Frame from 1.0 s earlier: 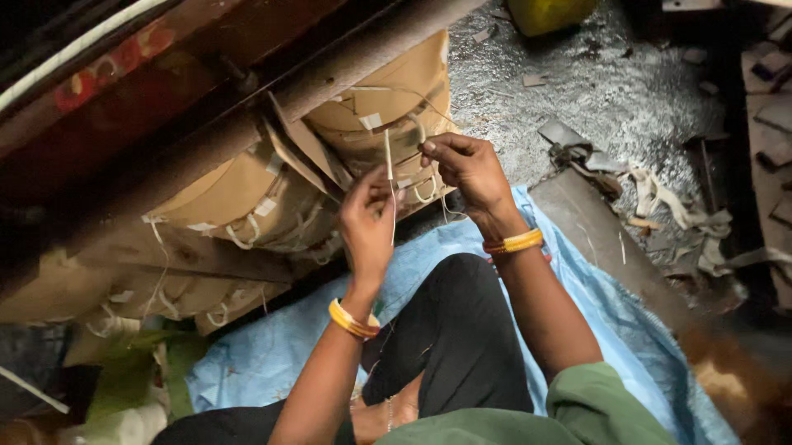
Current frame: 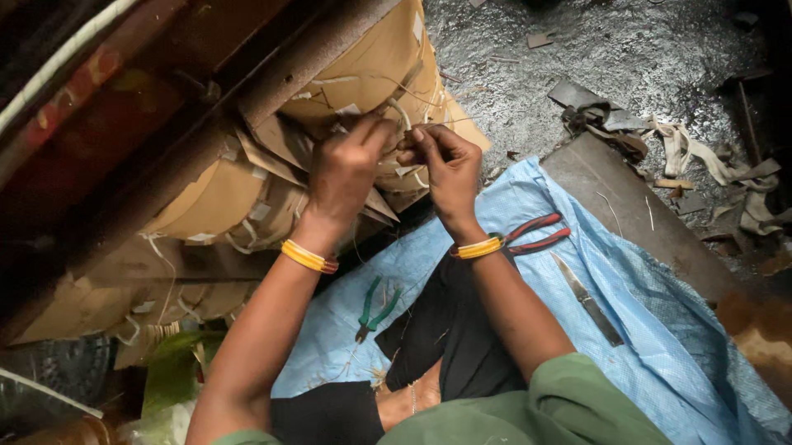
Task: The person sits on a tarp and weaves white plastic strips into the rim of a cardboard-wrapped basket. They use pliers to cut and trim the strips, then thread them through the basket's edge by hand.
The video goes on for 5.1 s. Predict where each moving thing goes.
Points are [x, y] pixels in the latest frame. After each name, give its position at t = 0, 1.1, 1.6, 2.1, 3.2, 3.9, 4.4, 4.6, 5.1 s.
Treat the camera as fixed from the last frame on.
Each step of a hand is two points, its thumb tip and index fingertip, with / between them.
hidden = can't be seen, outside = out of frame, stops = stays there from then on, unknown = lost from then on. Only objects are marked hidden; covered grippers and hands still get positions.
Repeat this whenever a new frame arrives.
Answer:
thin white plastic strip: hidden [401, 176] [425, 130] [422, 167] [424, 135] [407, 187] [406, 185] [406, 177] [413, 177]
left hand: [380, 139]/[391, 124] [388, 130]/[398, 115] [389, 129]/[400, 115] [394, 128]/[400, 118] [393, 133]/[400, 118] [400, 127]/[407, 119] stops
right hand: [417, 132]/[406, 132] [401, 142]/[410, 132] [425, 139]/[438, 130] [415, 134]/[402, 152] [434, 150]/[442, 146] [417, 131]/[407, 138] [407, 143]/[418, 129] [421, 132]/[417, 135] [411, 148]/[420, 130]

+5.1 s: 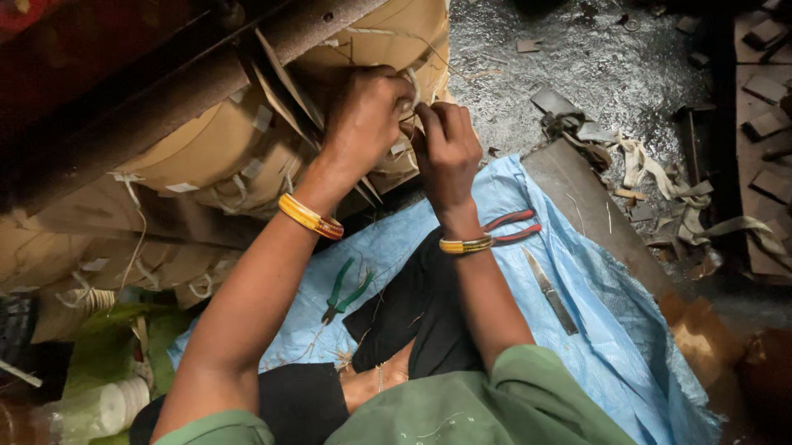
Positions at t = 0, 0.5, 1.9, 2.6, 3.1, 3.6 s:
thin white plastic strip: [405, 158] [413, 157] hidden hidden [433, 106] [434, 109]
green-handled cutting pliers: [339, 299] [339, 299] [339, 299] [369, 275] [403, 157] [407, 154]
right hand: [410, 127]/[422, 110] [428, 115]/[419, 130] [381, 263]/[367, 252] [358, 284]/[359, 278] [387, 175]/[382, 169] [393, 166]/[388, 163]

